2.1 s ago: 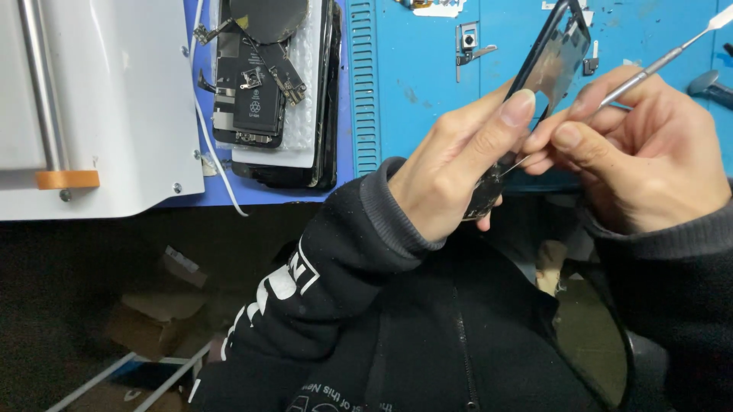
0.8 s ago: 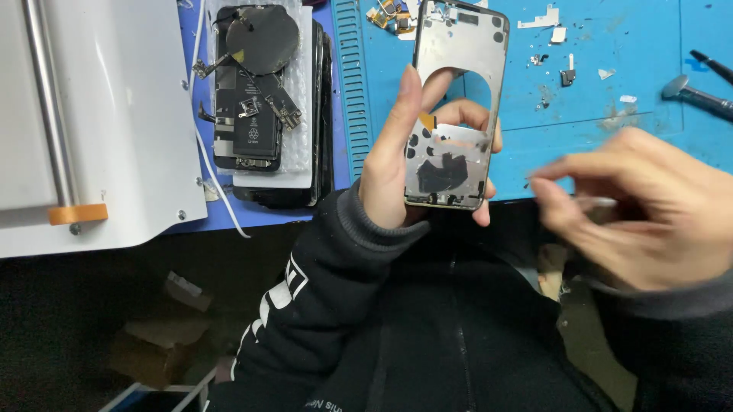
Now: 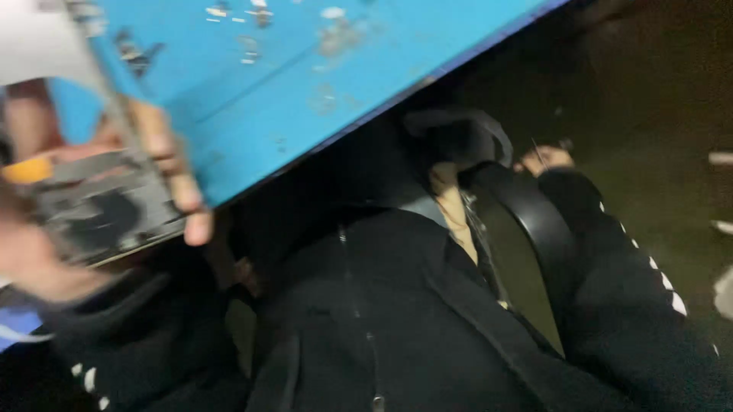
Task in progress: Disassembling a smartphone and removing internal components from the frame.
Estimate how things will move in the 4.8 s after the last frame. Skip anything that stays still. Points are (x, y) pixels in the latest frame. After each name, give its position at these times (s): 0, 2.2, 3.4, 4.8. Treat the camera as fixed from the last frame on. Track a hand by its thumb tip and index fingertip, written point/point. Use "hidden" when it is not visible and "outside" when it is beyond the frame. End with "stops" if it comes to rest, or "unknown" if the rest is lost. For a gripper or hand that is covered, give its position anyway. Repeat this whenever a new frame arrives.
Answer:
black smartphone frame: (69, 120) (252, 98) (247, 46) (272, 94)
left hand: (7, 150)/(114, 129) (174, 69)/(253, 67) (177, 92)/(216, 22) outside/(249, 32)
right hand: (529, 153)/(537, 147) (549, 70)/(545, 68) (318, 99)/(301, 50) (375, 199)/(328, 181)

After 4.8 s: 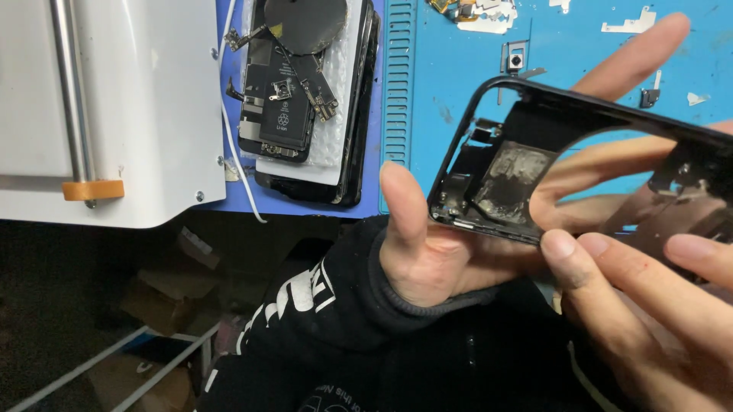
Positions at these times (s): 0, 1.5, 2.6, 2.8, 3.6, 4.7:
black smartphone frame: (613, 183) (701, 238) (646, 269) (706, 312) (665, 317) (669, 316)
left hand: (366, 171)/(623, 95) (637, 174)/(640, 84) (647, 247)/(711, 234) (682, 326)/outside (671, 311)/(682, 329) (677, 308)/(694, 329)
right hand: (605, 302)/(566, 265) (681, 216)/outside (630, 241)/(695, 217) (698, 265)/(698, 234) (602, 247)/(632, 229) (592, 247)/(623, 238)

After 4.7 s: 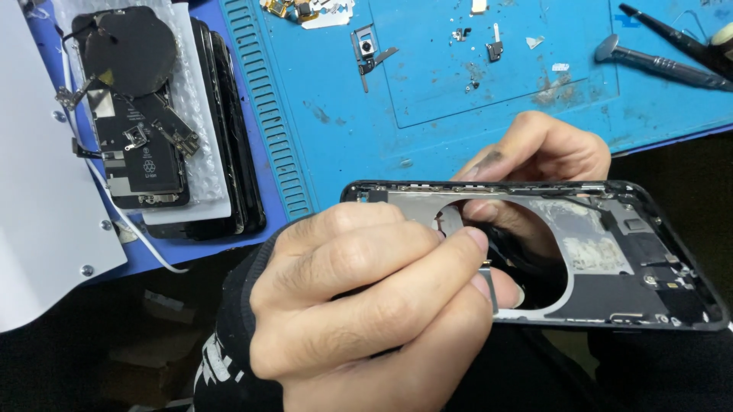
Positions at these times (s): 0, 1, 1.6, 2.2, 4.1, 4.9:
black smartphone frame: (525, 254) (510, 262) (501, 257) (483, 252) (388, 221) (406, 222)
left hand: (493, 255)/(490, 279) (451, 247)/(477, 287) (467, 233)/(473, 282) (445, 246)/(449, 288) (404, 218)/(389, 191) (401, 228)/(375, 209)
right hand: (471, 200)/(496, 182) (478, 206)/(501, 185) (490, 207)/(506, 180) (484, 205)/(499, 171) unknown

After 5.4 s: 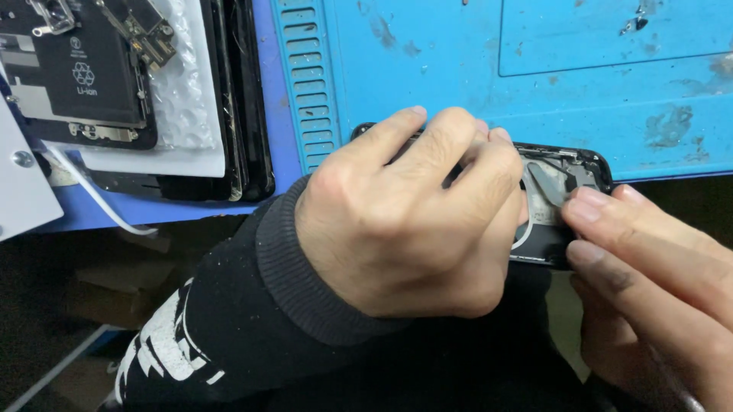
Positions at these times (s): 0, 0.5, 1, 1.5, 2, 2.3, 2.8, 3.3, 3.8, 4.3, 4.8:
metal pry tool: (607, 257) (603, 265) (595, 262) (586, 266) (569, 272) (568, 272) (565, 277) (557, 278) stops
left hand: (483, 191)/(462, 181) (471, 196)/(475, 157) (467, 198)/(472, 158) (464, 199)/(476, 149) (461, 181)/(483, 140) (457, 172)/(483, 138) (460, 171)/(488, 136) (479, 184)/(493, 139) (486, 180)/(495, 138) (487, 178)/(492, 139) (489, 184)/(490, 139)
right hand: (575, 250)/(594, 241) (586, 250)/(592, 233) (574, 258)/(579, 237) (578, 262)/(575, 233) (569, 271)/(559, 238) (563, 279)/(557, 237) (559, 281)/(553, 244) (554, 278)/(541, 240) (560, 278)/(543, 238) (559, 283)/(544, 240) (556, 272)/(539, 243)

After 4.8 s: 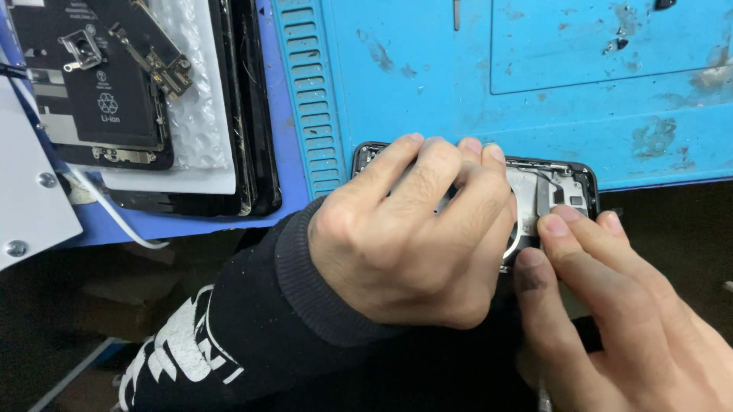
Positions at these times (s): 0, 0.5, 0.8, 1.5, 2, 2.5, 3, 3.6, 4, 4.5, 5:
black smartphone frame: (493, 211) (493, 212) (494, 210) (486, 209) (486, 211) (478, 203) (487, 224) (495, 212) (505, 201) (506, 242) (518, 243)
metal pry tool: (543, 286) (543, 288) (535, 289) (536, 293) (529, 297) (507, 303) (530, 325) (583, 367) (605, 317) (626, 315) (715, 298)
left hand: (476, 194)/(475, 152) (473, 191)/(472, 154) (474, 187)/(475, 153) (460, 189)/(466, 156) (464, 187)/(471, 156) (500, 200)/(491, 156) (486, 194)/(469, 143) (507, 202)/(485, 138) (481, 223)/(511, 137) (467, 258)/(508, 240) (474, 253)/(490, 225)
right hand: (546, 277)/(528, 248) (548, 283)/(529, 250) (541, 266)/(518, 257) (538, 271)/(515, 267) (537, 271)/(511, 260) (539, 299)/(505, 256) (528, 336)/(506, 306) (555, 349)/(565, 324) (569, 257)/(570, 223) (576, 243)/(571, 189) (730, 277)/(705, 236)

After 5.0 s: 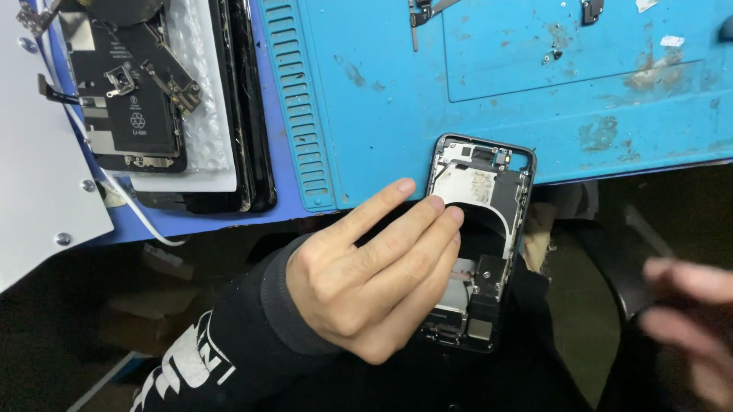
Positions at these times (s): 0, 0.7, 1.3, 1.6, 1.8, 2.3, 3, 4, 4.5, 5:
black smartphone frame: (473, 240) (472, 250) (470, 254) (475, 258) (475, 261) (485, 259) (494, 262) (492, 264) stops
metal pry tool: (701, 300) (527, 272) (525, 274) (533, 271) (532, 275) (549, 270) (536, 257) (536, 255) (531, 255) (530, 257)
left hand: (438, 251)/(449, 226) (434, 261)/(455, 226) (430, 262)/(459, 239) (436, 232)/(450, 127) (473, 253)/(441, 130) (488, 268)/(463, 140) (490, 250)/(447, 138) (477, 236)/(450, 141) stops
right hand: (712, 279)/(688, 240) (524, 299)/(544, 288) (516, 313)/(505, 262) (527, 297)/(521, 257) (524, 300)/(547, 273) (578, 325)/(574, 291) (565, 329)/(542, 250) (574, 325)/(540, 245) (578, 301)/(549, 248) (574, 314)/(536, 250)

